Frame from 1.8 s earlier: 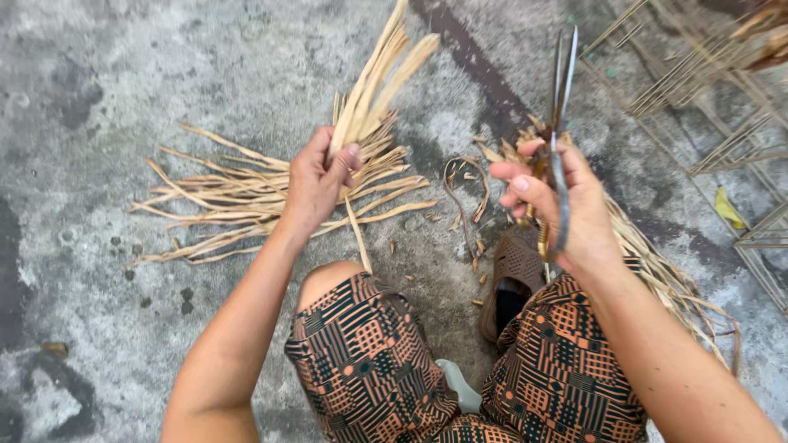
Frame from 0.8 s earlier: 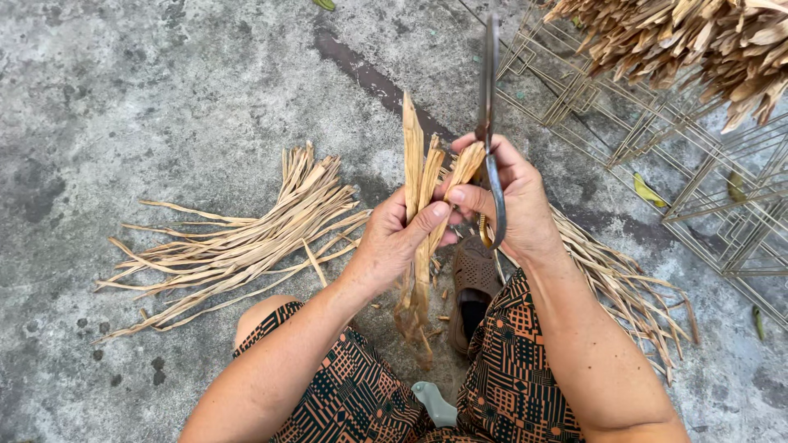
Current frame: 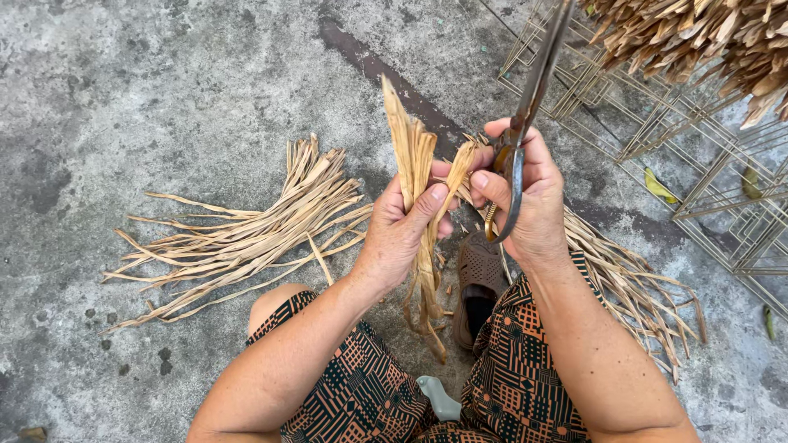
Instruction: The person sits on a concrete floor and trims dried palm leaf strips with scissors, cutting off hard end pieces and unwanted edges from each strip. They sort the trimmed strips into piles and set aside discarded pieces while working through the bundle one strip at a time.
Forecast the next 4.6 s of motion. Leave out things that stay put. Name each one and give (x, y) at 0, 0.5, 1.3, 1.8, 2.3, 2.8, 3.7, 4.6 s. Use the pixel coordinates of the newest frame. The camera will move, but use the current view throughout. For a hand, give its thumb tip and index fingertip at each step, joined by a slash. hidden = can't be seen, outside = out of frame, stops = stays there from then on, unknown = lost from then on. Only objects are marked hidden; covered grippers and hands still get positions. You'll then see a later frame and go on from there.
large metal scissors: (516, 133) (496, 148) (435, 186) (421, 190) (454, 172) (465, 160) (511, 142) (430, 186)
bunch of dried leaf strips with pointed tips: (424, 207) (419, 214) (387, 196) (380, 193) (387, 195) (406, 201) (416, 219) (382, 201)
left hand: (439, 190)/(447, 172) (440, 194)/(446, 185) (390, 164)/(400, 163) (384, 162)/(395, 161) (392, 171)/(404, 163) (419, 182)/(431, 168) (440, 202)/(443, 188) (399, 175)/(400, 168)
right hand: (474, 177)/(492, 129) (457, 181)/(479, 142) (404, 236)/(435, 169) (394, 235)/(418, 182) (411, 208)/(430, 169) (432, 184)/(451, 148) (461, 177)/(482, 141) (393, 228)/(430, 175)

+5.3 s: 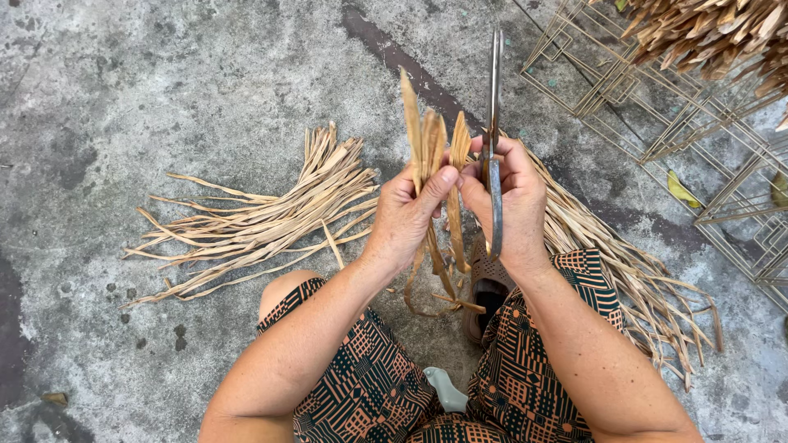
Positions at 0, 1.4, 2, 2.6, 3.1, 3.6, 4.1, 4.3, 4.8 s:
large metal scissors: (491, 150) (533, 135) (534, 140) (523, 145) (465, 170) (455, 175) (475, 163) (482, 154) (517, 143)
bunch of dried leaf strips with pointed tips: (431, 191) (441, 205) (437, 203) (437, 201) (400, 188) (401, 191) (416, 190) (426, 190) (440, 199)
left hand: (450, 176)/(458, 167) (441, 171)/(460, 178) (461, 189)/(466, 185) (468, 192)/(461, 177) (425, 159)/(428, 149) (420, 155)/(422, 151) (437, 165)/(442, 155) (447, 167)/(453, 163) (472, 183)/(457, 176)
right hand: (457, 177)/(472, 149) (482, 173)/(500, 131) (482, 181)/(502, 135) (475, 180)/(497, 140) (428, 209)/(467, 152) (420, 214)/(459, 160) (444, 188)/(457, 155) (451, 181)/(467, 147) (476, 172)/(496, 137)

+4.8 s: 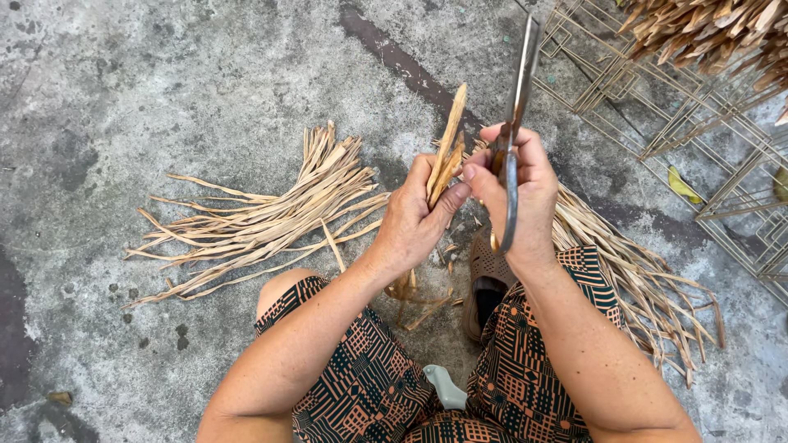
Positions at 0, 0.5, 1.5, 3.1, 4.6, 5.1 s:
large metal scissors: (508, 140) (531, 131) (508, 156) hidden (477, 100) (460, 120)
bunch of dried leaf strips with pointed tips: (433, 197) (448, 199) (446, 182) hidden hidden hidden
bunch of dried leaf strips with broad ends: hidden hidden hidden hidden (300, 189) (290, 159)
left hand: (465, 181)/(450, 174) (456, 180)/(478, 169) (455, 196)/(450, 155) (383, 155)/(376, 118) (315, 205)/(310, 196) (291, 175)/(285, 167)
right hand: (468, 170)/(488, 135) (482, 161)/(505, 131) (501, 176)/(504, 138) unknown

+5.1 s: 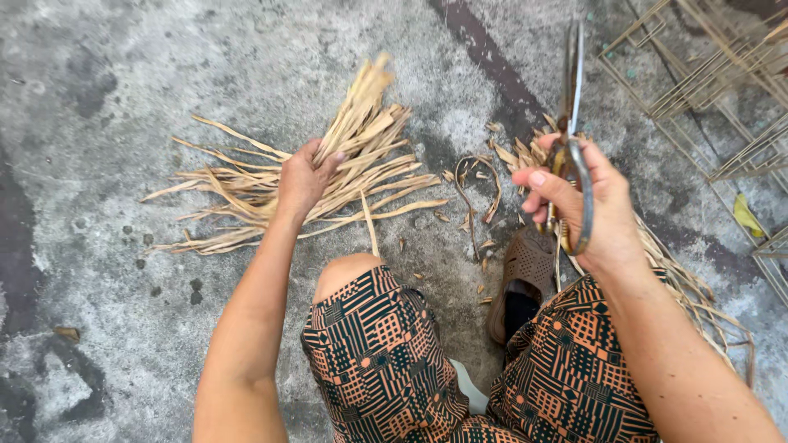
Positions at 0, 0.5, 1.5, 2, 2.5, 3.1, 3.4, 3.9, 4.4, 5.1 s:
large metal scissors: (568, 135) (620, 111) (721, 144) (705, 147) (679, 174) (707, 182) (676, 197) (723, 169) (695, 167) (722, 157)
bunch of dried leaf strips with broad ends: (339, 138) (519, 198) (556, 213) (525, 208) (531, 209) (533, 211) (531, 214) (538, 216) (536, 219) (524, 208)
left hand: (338, 156)/(331, 146) (504, 246)/(499, 225) (578, 208)/(580, 181) (556, 202)/(561, 196) (572, 220)/(569, 201) (567, 219)/(568, 214) (561, 218)/(562, 207) (575, 224)/(572, 205) (574, 226)/(575, 201) (559, 208)/(551, 197)
right hand: (535, 173)/(542, 142) (546, 167)/(566, 119) (634, 206)/(664, 139) (620, 210)/(653, 145) (591, 216)/(643, 160) (600, 215)/(652, 170) (588, 219)/(641, 177) (615, 202)/(665, 159) (604, 198)/(648, 157) (625, 191)/(666, 148)

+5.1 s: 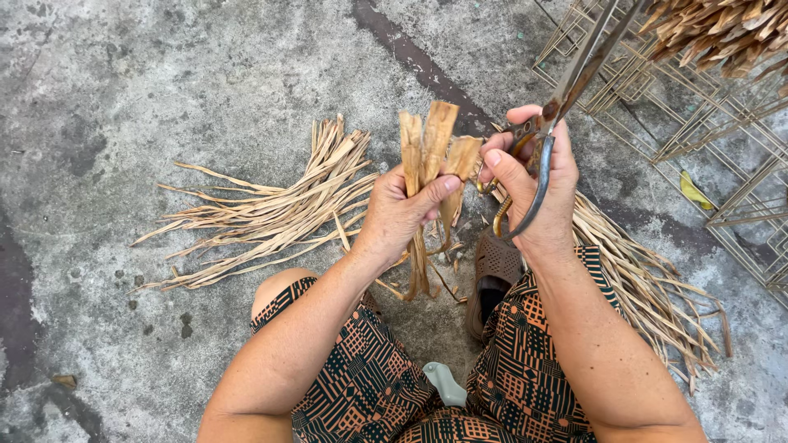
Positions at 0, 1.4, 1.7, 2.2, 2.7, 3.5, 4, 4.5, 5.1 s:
large metal scissors: (548, 119) (530, 137) (534, 137) (551, 130) (535, 134) (483, 164) (509, 142) (518, 139) (541, 124)
bunch of dried leaf strips with broad ends: (426, 187) (431, 195) (433, 189) (436, 200) (409, 179) (385, 172) (420, 191) (430, 191) (434, 208)
left hand: (451, 182)/(448, 176) (460, 209)/(461, 187) (461, 199)/(464, 181) (448, 190)/(464, 198) (431, 176)/(440, 170) (402, 161)/(404, 163) (439, 182)/(447, 176) (451, 176)/(456, 167) (443, 181)/(462, 195)
right hand: (488, 157)/(511, 119) (476, 182)/(491, 134) (479, 176)/(501, 126) (495, 171)/(512, 122) (487, 173)/(505, 125) (471, 203)/(474, 176) (475, 179)/(487, 137) (472, 165)/(493, 126) (491, 170)/(507, 125)

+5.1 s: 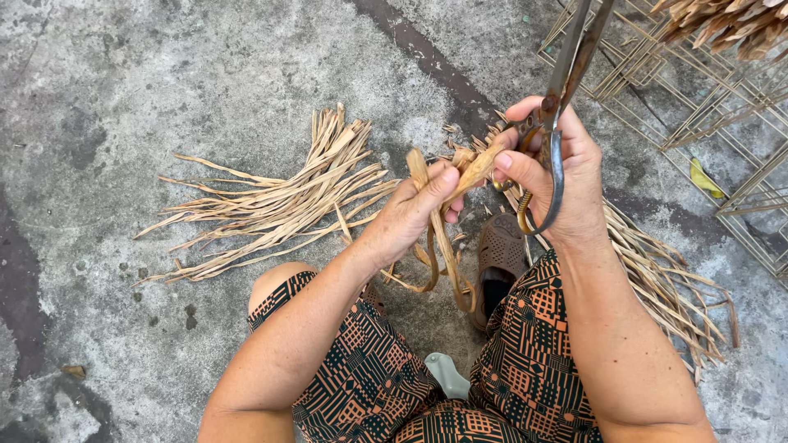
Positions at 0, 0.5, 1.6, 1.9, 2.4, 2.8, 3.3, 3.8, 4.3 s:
large metal scissors: (550, 111) (574, 105) (455, 159) (452, 160) (449, 162) (451, 169) (474, 144) (496, 138) (531, 119)
bunch of dried leaf strips with broad ends: (438, 199) (384, 172) (395, 172) (398, 172) (396, 172) (395, 173) (417, 178) (429, 170) (435, 181)
left hand: (447, 171)/(467, 186) (359, 120)/(364, 105) (407, 138)/(409, 125) (408, 138)/(408, 130) (413, 137)/(411, 131) (416, 138)/(412, 131) (438, 149)/(441, 141) (448, 153)/(439, 137) (452, 164)/(459, 156)
right hand: (498, 159)/(515, 112) (514, 150)/(537, 105) (427, 206)/(459, 141) (417, 208)/(457, 144) (416, 206)/(451, 153) (423, 201)/(443, 166) (440, 175)/(452, 135) (451, 170)/(478, 129) (481, 156)/(500, 113)

